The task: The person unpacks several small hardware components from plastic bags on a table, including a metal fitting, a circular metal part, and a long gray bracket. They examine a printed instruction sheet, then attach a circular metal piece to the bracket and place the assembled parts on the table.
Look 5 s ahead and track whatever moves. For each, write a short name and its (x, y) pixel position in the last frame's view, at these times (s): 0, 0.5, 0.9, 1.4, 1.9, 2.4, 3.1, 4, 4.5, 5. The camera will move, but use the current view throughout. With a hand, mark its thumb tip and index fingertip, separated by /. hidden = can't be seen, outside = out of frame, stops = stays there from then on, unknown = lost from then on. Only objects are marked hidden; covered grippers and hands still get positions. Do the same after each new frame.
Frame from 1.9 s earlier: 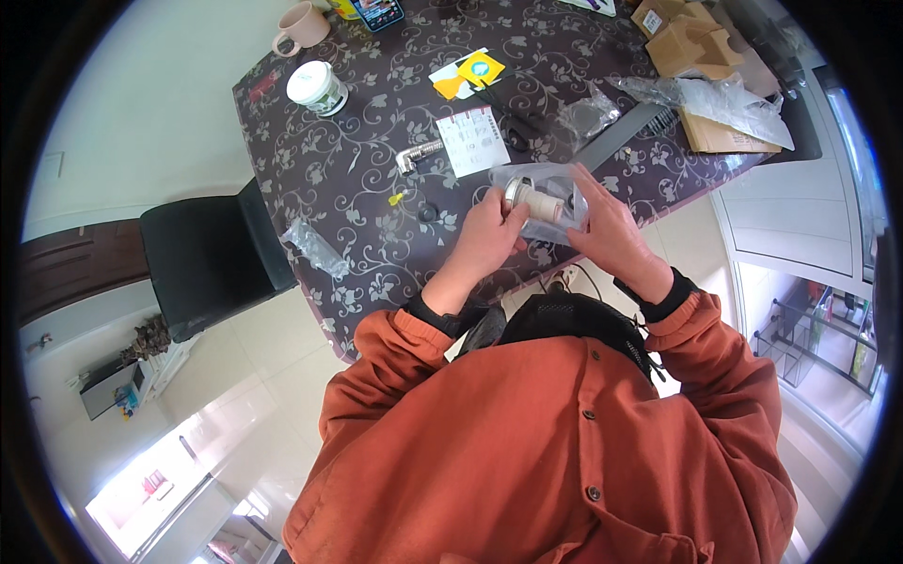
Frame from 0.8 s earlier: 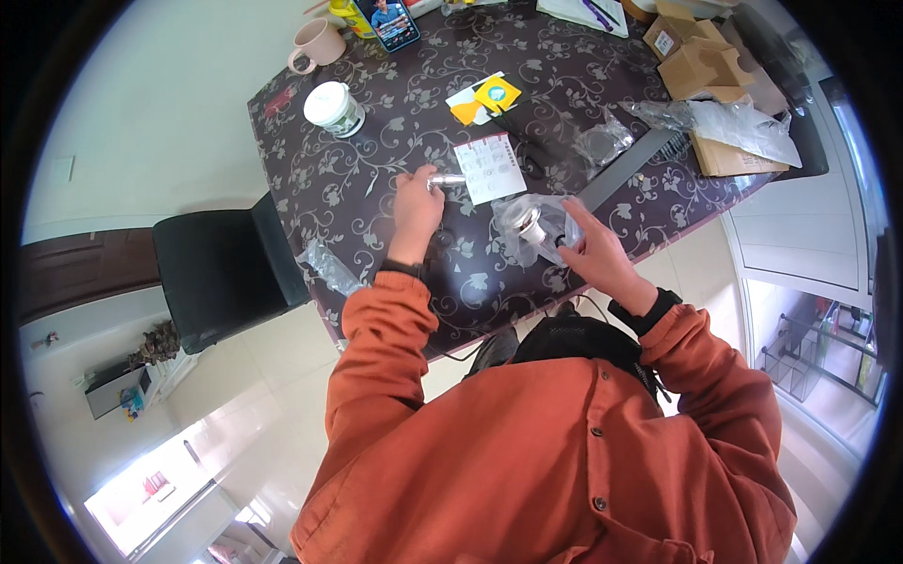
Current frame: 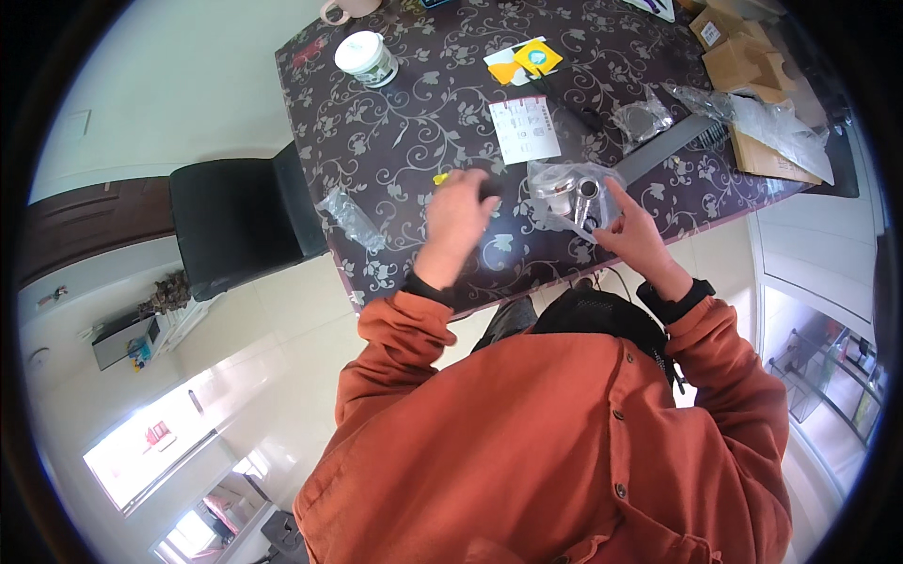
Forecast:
clear zip bag for fittings: (571, 197) (570, 198) (571, 197) (575, 196) (582, 193) (576, 210) (560, 209) (427, 86) (431, 77) (431, 77)
chrome elbow fitting: (584, 200) (585, 200) (582, 201) (584, 200) (581, 194) (562, 203) hidden hidden hidden hidden
black ring nut: (488, 189) (471, 195) (471, 195) (495, 188) hidden hidden hidden hidden hidden hidden
small yellow plastic piece: (440, 179) (446, 174) (483, 179) (534, 188) (589, 202) (581, 204) (567, 198) (430, 79) (432, 77) hidden
red and white instruction sheet: (525, 128) (525, 128) (525, 128) (525, 128) (525, 128) (525, 128) (525, 128) (525, 128) (524, 113) (675, 83)
left hand: (498, 201)/(485, 173) (478, 206)/(467, 172) (474, 208)/(465, 177) (514, 206)/(497, 173) (581, 235)/(566, 198) (529, 214)/(533, 195) (523, 203)/(518, 201) (393, 92)/(378, 77) (506, 97)/(512, 93) (558, 86)/(557, 57)
right hand: (599, 235)/(608, 183) (597, 237)/(605, 185) (594, 239)/(603, 186) (592, 238)/(605, 182) (606, 238)/(604, 183) (625, 201)/(613, 199) (617, 205)/(616, 194) (638, 230)/(640, 205) (633, 235)/(636, 203) (675, 96)/(658, 78)

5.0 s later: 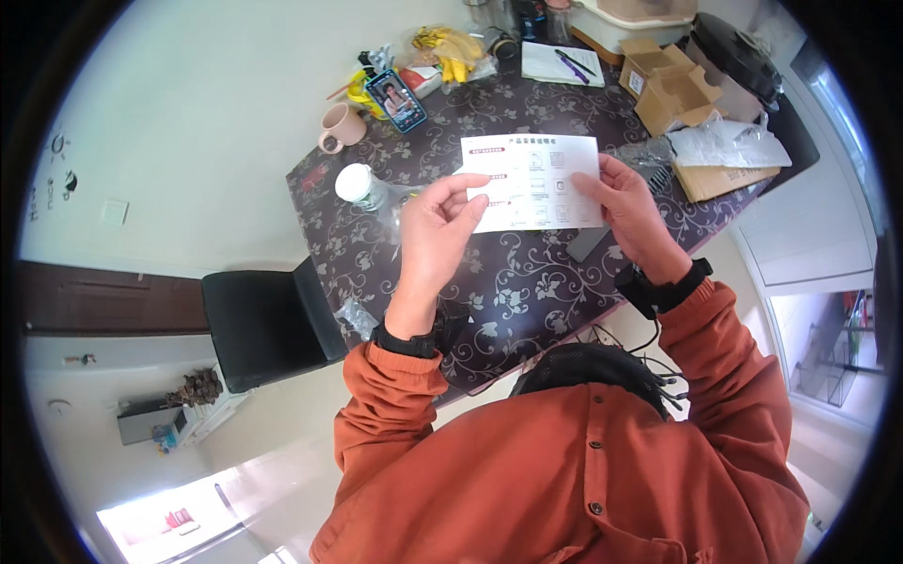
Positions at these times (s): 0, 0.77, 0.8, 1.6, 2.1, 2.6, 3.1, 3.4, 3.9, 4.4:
red and white instruction sheet: (532, 182) (499, 203) (498, 204) (517, 222) (528, 233) (524, 247) (526, 253) (526, 248) (529, 250) (547, 213)
left hand: (484, 200)/(480, 178) (459, 197)/(429, 159) (459, 197)/(430, 158) (459, 199)/(436, 165) (464, 200)/(442, 168) (463, 207)/(441, 174) (460, 211)/(444, 176) (459, 212)/(443, 177) (459, 211)/(441, 178) (521, 248)/(477, 183)
right hand: (576, 174)/(569, 161) (589, 159)/(580, 141) (591, 158)/(581, 141) (599, 167)/(589, 154) (607, 167)/(591, 157) (607, 169)/(591, 160) (608, 172)/(592, 167) (608, 175)/(592, 166) stops

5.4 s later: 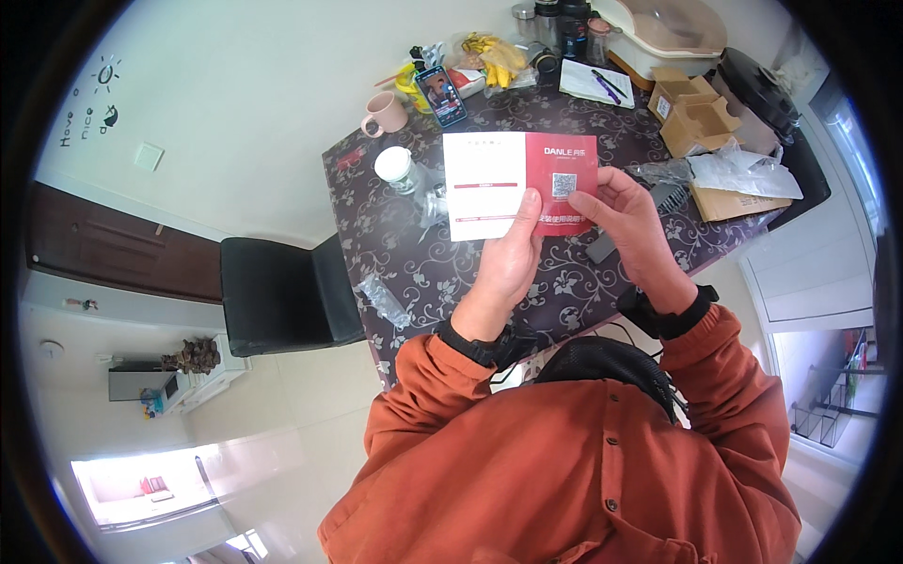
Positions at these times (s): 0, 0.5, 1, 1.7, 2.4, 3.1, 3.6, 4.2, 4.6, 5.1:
red and white instruction sheet: (522, 185) (531, 187) (533, 192) (544, 214) (567, 184) (572, 177) (613, 186) (605, 184) (568, 224) (517, 241)
left hand: (529, 191)/(534, 165) (540, 200)/(535, 170) (524, 208)/(512, 180) (519, 232)/(523, 228) (537, 205)/(540, 197) (546, 194)/(544, 180) (603, 233)/(617, 196) (560, 178)/(567, 170) (526, 228)/(534, 226) (493, 255)/(495, 253)
right hand: (574, 194)/(574, 183) (592, 190)/(589, 187) (589, 198)/(591, 196) (583, 213)/(585, 202) (620, 177)/(617, 165) (631, 174)/(644, 157) (620, 201)/(596, 190) (640, 188)/(621, 180) (608, 218)/(598, 217) (634, 244)/(632, 237)

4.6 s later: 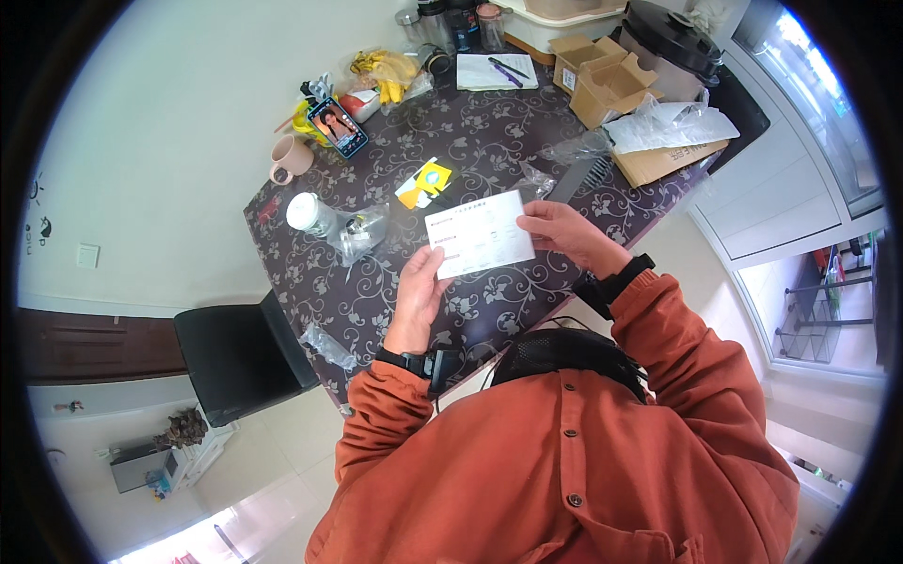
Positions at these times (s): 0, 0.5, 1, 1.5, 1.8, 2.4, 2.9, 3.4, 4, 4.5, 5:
red and white instruction sheet: (480, 234) (441, 256) (442, 256) (442, 256) (442, 256) (442, 261) (434, 255) (433, 251) (431, 240) (438, 227) (434, 226)
long gray bracket: (570, 183) (570, 183) (570, 183) (569, 199) (561, 215) (541, 240) stops
long clear bag with dark metal part: (576, 147) (576, 147) (576, 147) (576, 147) (556, 158) (568, 141) (513, 184) (507, 187) (519, 176) (518, 169) (519, 166)
left hand: (438, 249)/(446, 244) (421, 276)/(423, 272) (462, 289)/(448, 277) (520, 274)/(509, 245) (503, 307)/(492, 279) (424, 284)/(416, 289) (417, 287)/(419, 288) (415, 284)/(415, 284) (410, 280)/(412, 278) (407, 272)/(407, 267) (404, 273)/(403, 268)
right hand: (517, 220)/(508, 219) (560, 232)/(558, 223) (563, 212)/(543, 196) (552, 210)/(541, 198) (578, 176)/(567, 147) (587, 143)/(562, 150) (535, 201)/(521, 204) (528, 208)/(518, 209) (538, 197)/(525, 198) stops

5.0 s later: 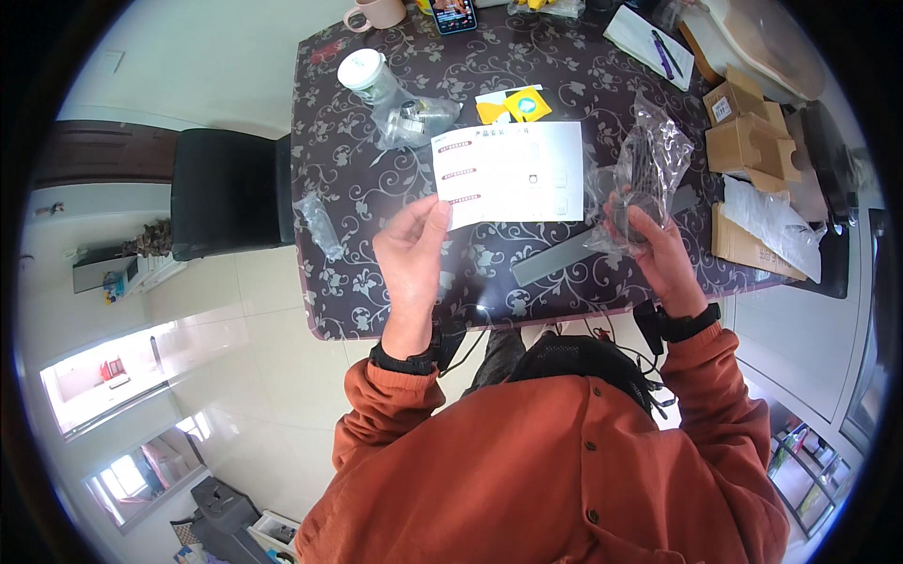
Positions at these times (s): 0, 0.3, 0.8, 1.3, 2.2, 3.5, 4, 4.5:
red and white instruction sheet: (509, 173) (511, 177) (507, 171) (504, 170) (354, 208) (490, 186) stops
long clear bag with dark metal part: (646, 173) (648, 178) (647, 177) (648, 182) (659, 182) (706, 202) (657, 190) (661, 181)
left hand: (444, 205)/(444, 195) (444, 202)/(445, 192) (437, 201)/(441, 193) (435, 201)/(436, 191) (405, 201)/(422, 203) outside unknown
right hand: (634, 209)/(620, 192) (636, 210)/(624, 193) (635, 209)/(623, 193) (637, 211)/(625, 194) (646, 218)/(632, 201) (698, 222)/(696, 216) (652, 208)/(674, 198) (601, 187)/(590, 162)

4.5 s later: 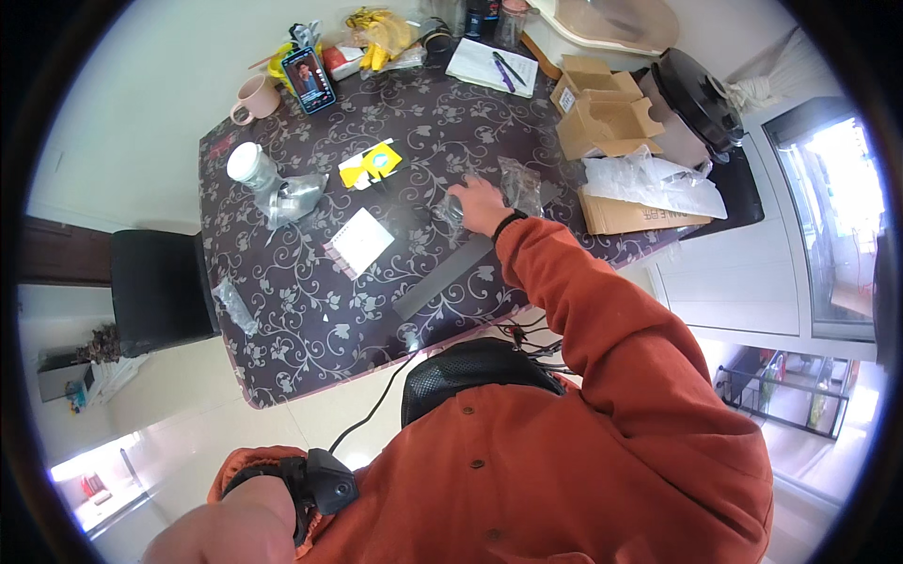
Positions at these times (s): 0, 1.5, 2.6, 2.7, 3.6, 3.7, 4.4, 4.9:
long clear bag with dark metal part: (521, 188) (502, 189) (427, 164) stops
long white packing sleeve: (655, 183) (666, 203) (665, 252) (664, 253) (567, 277) (574, 266) (707, 241) (739, 331)
right hand: (466, 212)/(451, 193) (668, 205)/(662, 205) (680, 251)/(671, 238) (676, 252)/(670, 240) (665, 261)/(653, 250) (672, 255)/(661, 245) (725, 263)/(729, 251) (726, 331)/(738, 318)

